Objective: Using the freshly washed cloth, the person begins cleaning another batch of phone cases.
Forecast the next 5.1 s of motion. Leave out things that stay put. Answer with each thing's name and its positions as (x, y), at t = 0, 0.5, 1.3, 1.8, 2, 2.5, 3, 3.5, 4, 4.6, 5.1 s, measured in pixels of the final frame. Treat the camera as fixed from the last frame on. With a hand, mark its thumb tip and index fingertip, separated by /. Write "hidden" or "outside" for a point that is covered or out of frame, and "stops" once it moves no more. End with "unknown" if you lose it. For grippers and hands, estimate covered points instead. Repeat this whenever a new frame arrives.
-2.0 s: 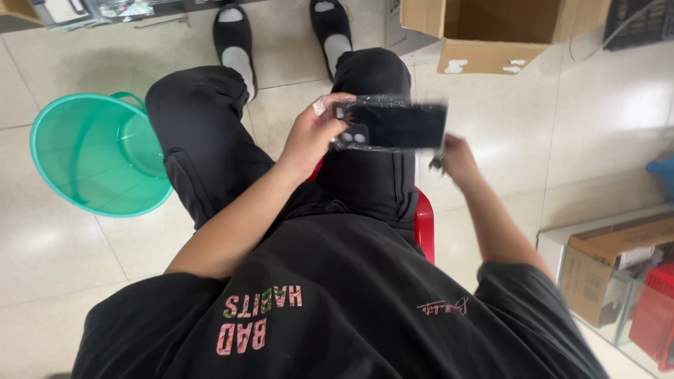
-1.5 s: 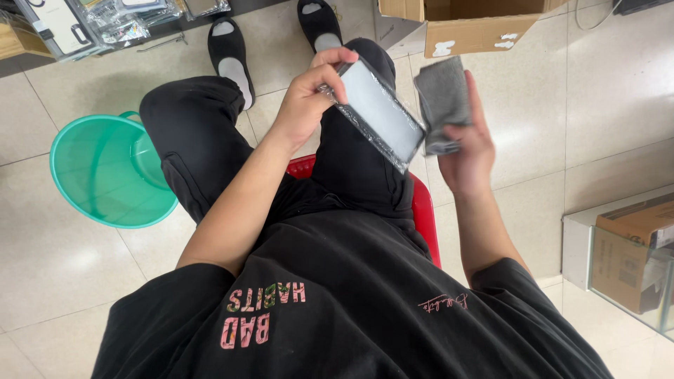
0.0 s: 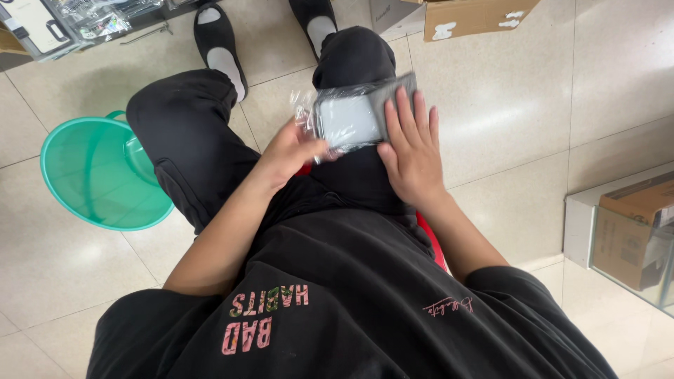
black phone case in clear plastic sleeve: (353, 119) (367, 99) (355, 111) (346, 114) (329, 105) (219, 8) outside outside outside outside outside
gray cleaning cloth: (396, 100) (345, 83) (386, 46) (443, 24) (356, 61) (261, 11) outside outside outside outside outside
left hand: (336, 148)/(330, 124) (352, 153)/(350, 114) (315, 53)/(372, 104) (352, 87)/(352, 93) (335, 61)/(320, 82) outside outside outside outside outside outside
right hand: (378, 150)/(386, 108) (340, 152)/(340, 94) (393, 72)/(400, 42) (466, 26)/outside (400, 40)/(364, 22) (253, 19)/(253, 1) outside outside outside outside outside

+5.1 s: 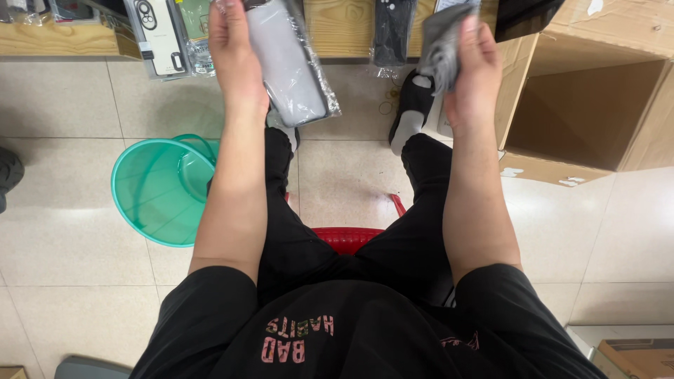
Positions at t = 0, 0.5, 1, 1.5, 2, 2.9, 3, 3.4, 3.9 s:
black phone case in clear plastic sleeve: (286, 61) (356, 95) (298, 42) (381, 113) (390, 85) (396, 26) stops
gray cleaning cloth: (444, 46) (369, 60) (306, 105) (419, 63) (498, 30) (507, 31) (500, 30) (491, 33) (393, 25)
smoky translucent phone case in clear plastic sleeve: (297, 27) (297, 27) (297, 27) (297, 27) (297, 27) (298, 18) (296, 28) (307, 37) (341, 28)
left hand: (242, 2)/outside (357, 55)/(341, 34) (251, 16)/(301, 1) (391, 101)/(399, 90) (389, 95)/(379, 81) (314, 38)/(285, 33) (306, 55)/(273, 40) (325, 63)/(298, 54) (342, 50)/(347, 35)
right hand: (467, 27)/(455, 38) (372, 75)/(379, 44) (311, 145)/(316, 87) (438, 26)/(411, 47) (556, 9)/(516, 7) (572, 35)/(510, 7) (570, 37)/(505, 6) (561, 40)/(496, 4) (401, 89)/(412, 4)

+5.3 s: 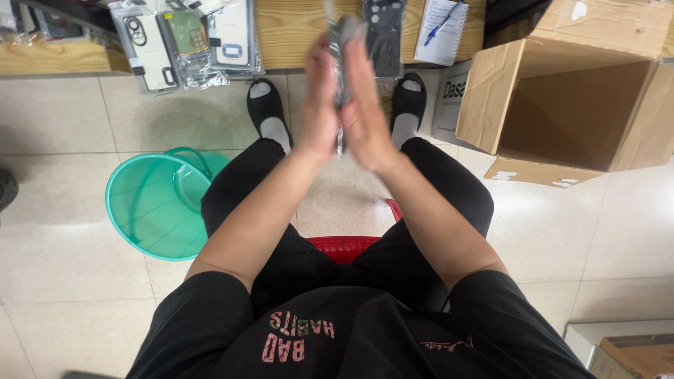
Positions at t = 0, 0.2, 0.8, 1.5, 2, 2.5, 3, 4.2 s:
gray cleaning cloth: (347, 42) (294, 102) (422, 72) (371, 87) (408, 61) (368, 73) (386, 72) (373, 97)
smoky translucent phone case in clear plastic sleeve: (337, 79) (304, 50) (382, 128) (355, 140) (344, 123) (340, 119) (332, 106) (339, 58)
left hand: (327, 65)/(345, 40) (284, 47)/(289, 17) (383, 138)/(400, 85) (373, 111)/(378, 86) (367, 84)/(352, 79) (340, 62)/(340, 64) (328, 51)/(330, 57) (271, 41)/(271, 48)
right hand: (354, 111)/(355, 50) (306, 169)/(291, 111) (437, 31)/(435, 66) (374, 72)/(379, 76) (474, 37)/(416, 45) (365, 76)/(368, 72) (419, 51)/(385, 46) (402, 64)/(382, 54)

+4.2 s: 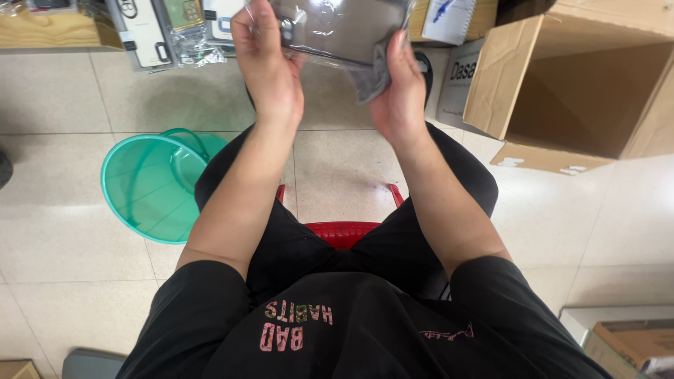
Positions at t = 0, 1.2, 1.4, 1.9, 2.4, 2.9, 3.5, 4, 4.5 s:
gray cleaning cloth: (374, 74) (368, 25) (417, 29) (313, 57) (427, 33) (516, 21) (405, 25) (295, 39) (306, 1)
smoky translucent phone case in clear plastic sleeve: (337, 26) (367, 93) (380, 87) (286, 45) (322, 42) (374, 38) (381, 12) stops
left hand: (263, 9)/(263, 17) (373, 74)/(392, 47) (389, 83)/(386, 49) outside (298, 27)/(280, 10) (370, 67)/(362, 70) (353, 52)/(358, 60) (293, 22)/(292, 41) (396, 220)/(419, 91)
right hand: (406, 37)/(385, 26) (367, 52)/(379, 4) (437, 13)/(423, 40) (322, 92)/(317, 77) (457, 19)/(448, 16) (559, 19)/(529, 15) (427, 36)/(423, 42) (364, 81)/(372, 54) (355, 102)/(359, 78)

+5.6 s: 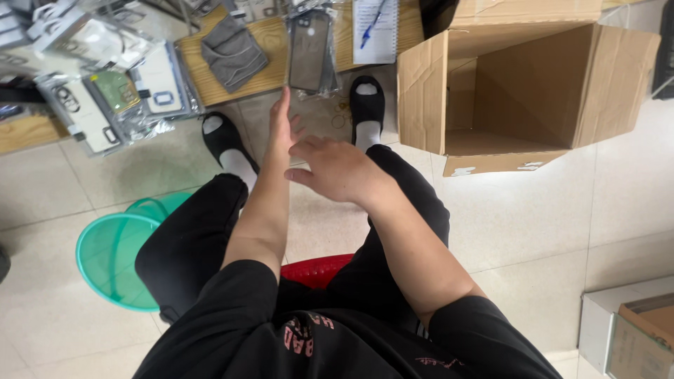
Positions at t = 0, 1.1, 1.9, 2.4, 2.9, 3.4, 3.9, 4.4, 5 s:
smoky translucent phone case in clear plastic sleeve: (307, 51) (307, 51) (301, 39) (295, 34) (277, 128) (295, 222) (297, 335) (307, 329) (281, 343)
stack of plastic-wrapped phone cases: (314, 53) (314, 53) (310, 41) (307, 36) (290, 114) (299, 189) (298, 283) (306, 287) (284, 293)
left hand: (289, 79)/(282, 99) (305, 56)/(307, 64) (310, 35)/(310, 52) (303, 38)/(305, 48) (282, 138)/(289, 142) (248, 242)/(267, 236) (283, 301)/(278, 262) (281, 297)/(299, 286) (225, 304)/(271, 268)
right hand: (291, 179)/(293, 161) (289, 178)/(292, 158) (284, 180)/(287, 156) (285, 178)/(286, 154) (285, 117)/(343, 77) (294, 223)/(306, 170) (275, 352)/(310, 277) (264, 318)/(268, 274) (267, 346)/(289, 282)

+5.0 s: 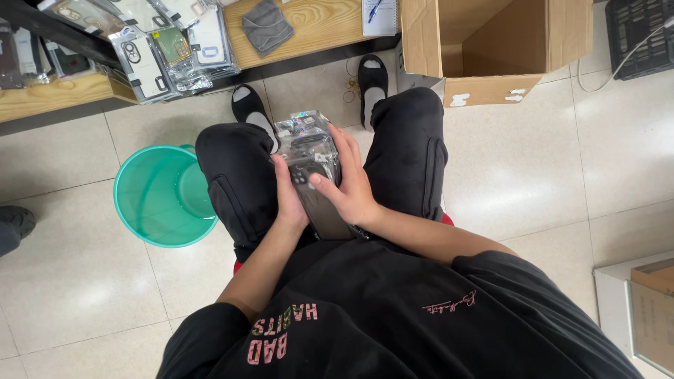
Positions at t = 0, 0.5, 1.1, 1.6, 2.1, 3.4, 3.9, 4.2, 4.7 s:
smoky translucent phone case in clear plastic sleeve: (319, 200) (325, 194) hidden hidden hidden (305, 195) (310, 210) (314, 211) (316, 228)
stack of plastic-wrapped phone cases: (318, 179) (322, 171) (256, 110) (268, 36) (293, 26) (319, 168) (324, 184) (324, 186) (331, 203)
yellow rubber band: hidden hidden (367, 98) (367, 98) (359, 86) hidden hidden hidden hidden
left hand: (277, 147)/(311, 141) (309, 155)/(327, 158) (245, 92)/(279, 83) (253, 22)/(298, 37) (269, 27)/(306, 15) (291, 168)/(310, 159) (300, 191)/(321, 177) (306, 190)/(322, 182) (311, 213)/(329, 193)
right hand: (312, 179)/(332, 128) (310, 191)/(333, 125) (378, 75)/(377, 81) (359, 97)/(365, 91) (354, 71)/(354, 73) (364, 159)/(345, 145) (347, 170)/(333, 159) (355, 164)/(348, 164) (355, 183)/(359, 198)

